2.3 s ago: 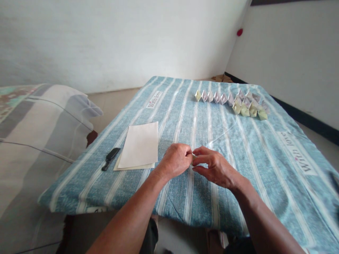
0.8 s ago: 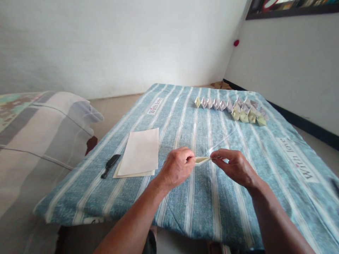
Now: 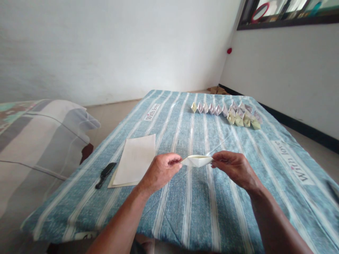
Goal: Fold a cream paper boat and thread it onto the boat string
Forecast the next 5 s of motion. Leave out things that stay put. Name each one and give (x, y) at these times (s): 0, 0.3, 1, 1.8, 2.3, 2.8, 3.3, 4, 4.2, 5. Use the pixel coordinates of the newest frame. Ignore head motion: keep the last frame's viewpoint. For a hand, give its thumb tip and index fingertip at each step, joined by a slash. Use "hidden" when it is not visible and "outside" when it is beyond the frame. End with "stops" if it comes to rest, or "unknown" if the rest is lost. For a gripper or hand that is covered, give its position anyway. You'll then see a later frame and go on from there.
left hand: (182, 166)/(185, 165) (183, 166)/(186, 156) (186, 162)/(187, 166) (188, 158)/(186, 164) (186, 158)/(185, 163) (189, 155)/(189, 160) (188, 149)/(188, 154) (187, 147)/(185, 152) (186, 148)/(185, 153) (187, 145)/(182, 148)
right hand: (212, 163)/(211, 162) (211, 161)/(211, 155) (206, 161)/(205, 166) (211, 162)/(216, 172) (217, 177)/(219, 180) (214, 177)/(216, 183) (207, 182)/(212, 190) (208, 182)/(210, 186) (206, 181)/(209, 187) (204, 172)/(205, 176)

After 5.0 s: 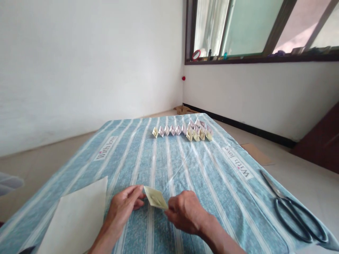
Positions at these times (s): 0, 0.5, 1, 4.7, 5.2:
cream paper boat: (155, 198) (168, 178) (183, 163) (215, 134) (216, 138)
right hand: (168, 210)/(172, 214) (177, 191)/(181, 199) (188, 175)/(190, 184) (219, 140)/(221, 143) (218, 140)/(221, 142)

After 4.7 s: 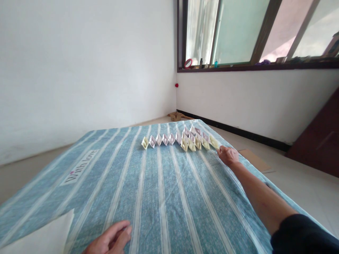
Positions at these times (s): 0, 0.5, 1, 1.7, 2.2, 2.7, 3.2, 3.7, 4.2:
stack of cream paper: (42, 238) (42, 238) (42, 238) (42, 238) (42, 238) outside outside outside (71, 244)
right hand: (218, 150)/(220, 152) (217, 150)/(221, 151) (216, 159)/(216, 163) outside outside outside outside stops

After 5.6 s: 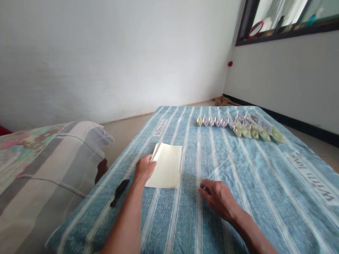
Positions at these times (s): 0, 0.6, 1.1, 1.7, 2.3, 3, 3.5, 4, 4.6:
left hand: (155, 163)/(156, 159) (150, 157)/(150, 166) (153, 161)/(152, 159) (168, 190)/(171, 175) (167, 176)/(167, 184) (167, 178)/(165, 183) (167, 183)/(168, 180) (150, 169)/(153, 169) (148, 172)/(150, 172)
right hand: (201, 189)/(201, 194) (200, 187)/(198, 189) (202, 188)/(200, 192) (203, 190)/(202, 194) (202, 191)/(202, 195) (202, 190)/(201, 194) (188, 184)/(187, 187) (164, 192)/(165, 192) (168, 187)/(167, 193)

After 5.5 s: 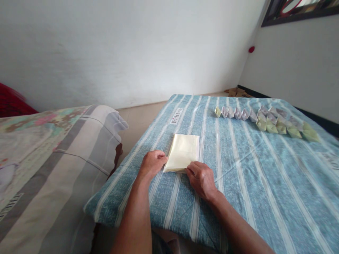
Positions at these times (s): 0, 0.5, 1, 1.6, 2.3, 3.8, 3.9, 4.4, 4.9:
single cream paper sheet: (183, 152) (183, 152) (184, 150) (199, 142) (207, 144) (212, 147) (212, 148) (214, 148) (216, 150)
left hand: (167, 158)/(168, 159) (168, 161)/(167, 159) (168, 164)/(168, 158) (166, 162)/(171, 149) (166, 162)/(171, 154) (192, 156)/(189, 148) (192, 157)/(189, 148) (195, 156)/(193, 149) (198, 159)/(195, 150)
right hand: (188, 168)/(189, 175) (188, 167)/(190, 175) (189, 165)/(190, 175) (204, 153)/(204, 160) (208, 163)/(209, 165) (230, 154)/(228, 160) (228, 156)/(228, 160) (229, 155)/(229, 160) (230, 157)/(231, 161)

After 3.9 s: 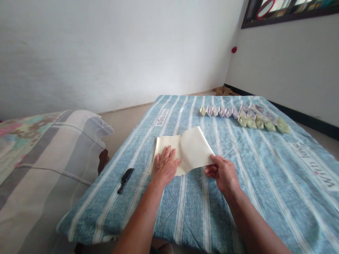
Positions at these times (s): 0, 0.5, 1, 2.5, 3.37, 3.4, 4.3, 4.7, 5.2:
single cream paper sheet: (195, 149) (198, 149) (199, 151) (225, 149) (218, 155) (218, 155) (223, 172) stops
left hand: (177, 159)/(175, 150) (181, 159)/(179, 151) (184, 160)/(181, 152) (178, 165)/(183, 157) (218, 160)/(215, 155) (217, 159)/(214, 155) (209, 158)/(213, 152) (210, 164)/(214, 167) (203, 170)/(214, 170)
right hand: (210, 155)/(211, 160) (211, 154)/(211, 159) (212, 156)/(214, 160) (236, 157)/(237, 164) (224, 179)/(216, 175) (226, 179)/(218, 172) (241, 191)/(235, 190) (239, 194)/(232, 188) (242, 197)/(232, 190)

